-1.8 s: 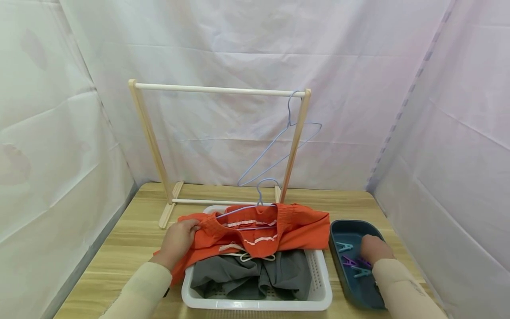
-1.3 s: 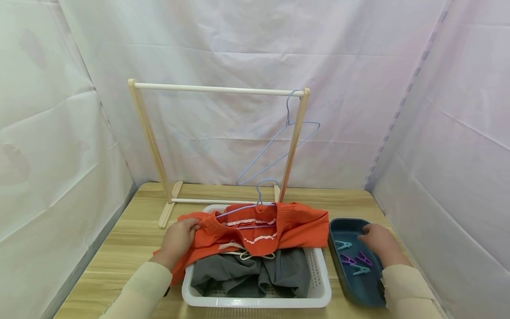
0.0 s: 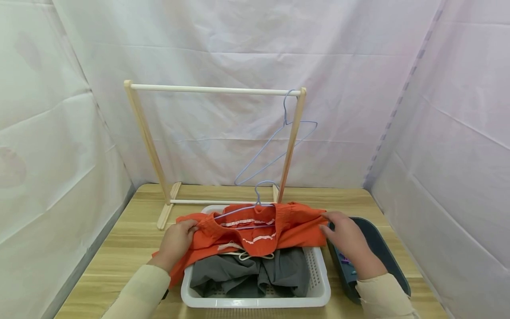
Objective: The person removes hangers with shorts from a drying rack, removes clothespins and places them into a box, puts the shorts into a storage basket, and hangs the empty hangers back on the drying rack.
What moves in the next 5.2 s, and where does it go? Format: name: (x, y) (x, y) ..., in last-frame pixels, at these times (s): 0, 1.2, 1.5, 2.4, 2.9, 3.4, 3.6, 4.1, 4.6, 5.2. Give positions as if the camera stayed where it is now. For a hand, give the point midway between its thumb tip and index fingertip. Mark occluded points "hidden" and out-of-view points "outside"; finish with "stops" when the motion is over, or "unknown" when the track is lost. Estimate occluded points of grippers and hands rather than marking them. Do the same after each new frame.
left hand: (197, 230) (197, 230) (197, 230) (198, 230) (198, 230) (199, 229) (201, 228) (213, 226) (219, 225) (218, 226)
right hand: (322, 223) (289, 214) (286, 214) (277, 214) stops

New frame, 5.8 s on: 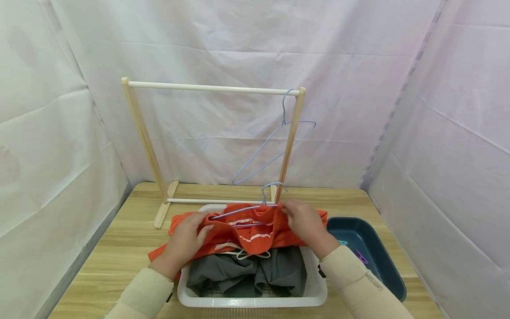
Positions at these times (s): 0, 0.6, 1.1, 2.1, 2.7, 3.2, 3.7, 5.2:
light blue wire hanger: (263, 215) (273, 213) (286, 208) (294, 201) (296, 200) (293, 205) (290, 213) (280, 223)
left hand: (213, 223) (202, 219) (196, 218) (206, 230) (224, 246) (231, 259) (233, 273) (228, 255)
right hand: (281, 211) (293, 207) (304, 204) (316, 200) (317, 199) (314, 207) (309, 216) (300, 223)

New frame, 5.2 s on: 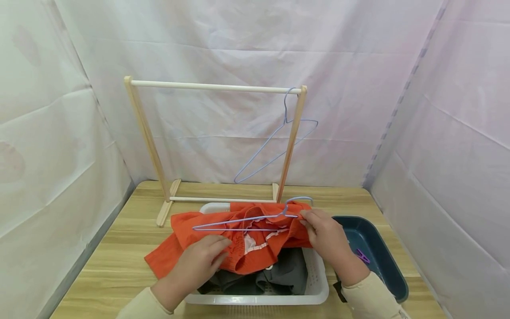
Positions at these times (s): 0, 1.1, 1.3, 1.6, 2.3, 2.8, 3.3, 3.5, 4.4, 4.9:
light blue wire hanger: (281, 222) (272, 223) (271, 222) (265, 221) (251, 217) (237, 214) (221, 213) (216, 213) (200, 216) (172, 205)
left hand: (229, 253) (220, 230) (217, 228) (209, 222) (193, 217) (179, 213) (162, 210) (158, 210) (136, 208) (101, 209)
right hand: (301, 222) (293, 223) (292, 223) (292, 221) (295, 220) (294, 220) (293, 221) (291, 221) (292, 225) (280, 236)

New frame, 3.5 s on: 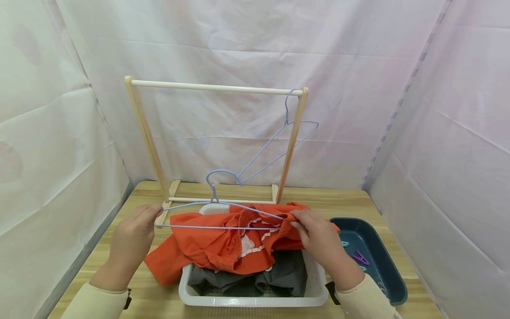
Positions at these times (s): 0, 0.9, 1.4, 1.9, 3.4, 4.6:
light blue wire hanger: (216, 214) (199, 216) (171, 206) (158, 200) (161, 170) (177, 160)
left hand: (157, 210) (135, 208) (100, 209) (84, 212) (95, 188) (120, 179)
right hand: (290, 223) (291, 226) (279, 237) (255, 254) (248, 280) (284, 265)

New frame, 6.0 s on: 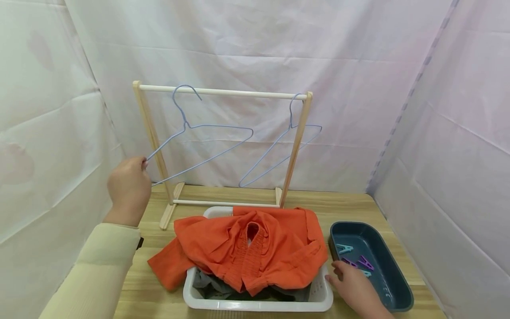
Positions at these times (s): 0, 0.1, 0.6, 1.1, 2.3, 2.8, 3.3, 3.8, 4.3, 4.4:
light blue wire hanger: (192, 148) (193, 147) (198, 142) (202, 138) (206, 141) stops
left hand: (141, 162) (142, 161) (149, 155) (155, 148) (161, 150) (164, 155) (165, 153) stops

